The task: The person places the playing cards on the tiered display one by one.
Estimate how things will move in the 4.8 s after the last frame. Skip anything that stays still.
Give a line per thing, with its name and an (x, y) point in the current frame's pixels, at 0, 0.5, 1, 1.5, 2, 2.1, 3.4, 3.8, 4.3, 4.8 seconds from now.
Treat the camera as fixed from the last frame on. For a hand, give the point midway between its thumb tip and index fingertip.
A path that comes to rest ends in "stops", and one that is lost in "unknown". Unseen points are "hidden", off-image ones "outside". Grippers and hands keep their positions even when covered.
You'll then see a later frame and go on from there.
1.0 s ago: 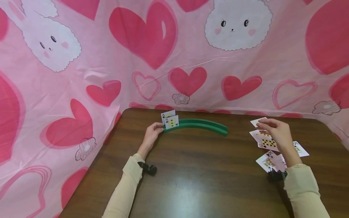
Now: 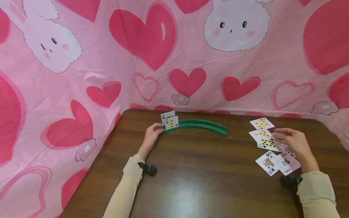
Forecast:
ten of spades playing card: (268, 144) (268, 144) (268, 143) (269, 142) (271, 137) (271, 136) (263, 128) (267, 124) (266, 121) (259, 112)
right hand: (278, 133) (280, 135) (273, 141) (275, 142) (277, 137) (277, 136) (267, 123) (267, 120) (266, 116) (261, 110)

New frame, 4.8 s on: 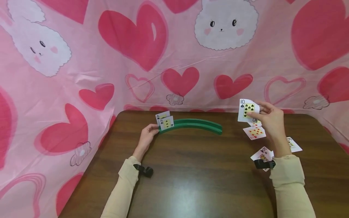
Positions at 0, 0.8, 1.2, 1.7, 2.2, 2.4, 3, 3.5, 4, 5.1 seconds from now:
ten of spades playing card: (249, 111) (235, 105) (230, 106) (226, 103) (220, 103) (216, 102) (196, 106) (186, 110) (180, 110) (179, 114)
right hand: (253, 108) (242, 98) (239, 97) (236, 98) (229, 98) (224, 97) (202, 99) (192, 104) (186, 105) (184, 110)

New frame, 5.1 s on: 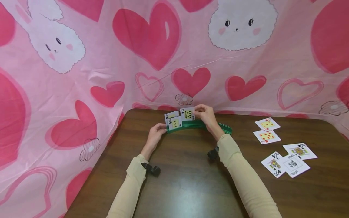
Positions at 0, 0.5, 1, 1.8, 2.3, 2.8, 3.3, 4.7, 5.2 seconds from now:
right hand: (194, 110) (194, 112) (205, 114) (246, 118) (270, 123) (293, 128) (304, 131) (309, 143) (306, 149)

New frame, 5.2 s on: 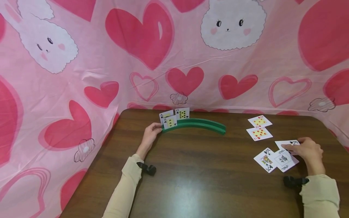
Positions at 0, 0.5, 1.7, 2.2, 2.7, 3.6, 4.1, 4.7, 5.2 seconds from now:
king of spades playing card: (291, 147) (292, 141) (294, 135) (290, 127) (283, 118) (254, 107) (238, 105) (220, 106) (210, 109)
right hand: (296, 145) (299, 136) (302, 127) unknown

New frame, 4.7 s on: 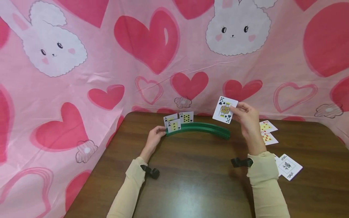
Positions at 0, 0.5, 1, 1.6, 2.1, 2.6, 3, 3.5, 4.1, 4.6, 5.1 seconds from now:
king of spades playing card: (225, 110) (214, 113) (204, 116) (197, 119) (193, 121) (191, 122) (191, 123) stops
right hand: (233, 105) (221, 108) (210, 111) (202, 115) (199, 117) (198, 118) (198, 118) (197, 119) stops

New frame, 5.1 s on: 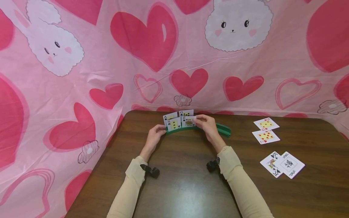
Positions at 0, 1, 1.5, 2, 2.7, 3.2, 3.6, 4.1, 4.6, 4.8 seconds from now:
five of diamonds playing card: (266, 124) (266, 124) (266, 124) (266, 124) (266, 124) (266, 124) (265, 124) (251, 134) stops
nine of hearts playing card: (266, 136) (266, 136) (266, 136) (266, 136) (266, 136) (266, 136) (266, 136) (264, 145) (264, 149) (264, 149)
right hand: (195, 119) (195, 119) (195, 118) (196, 118) (234, 118) (262, 124) (265, 129) (260, 132) (254, 136) (254, 136)

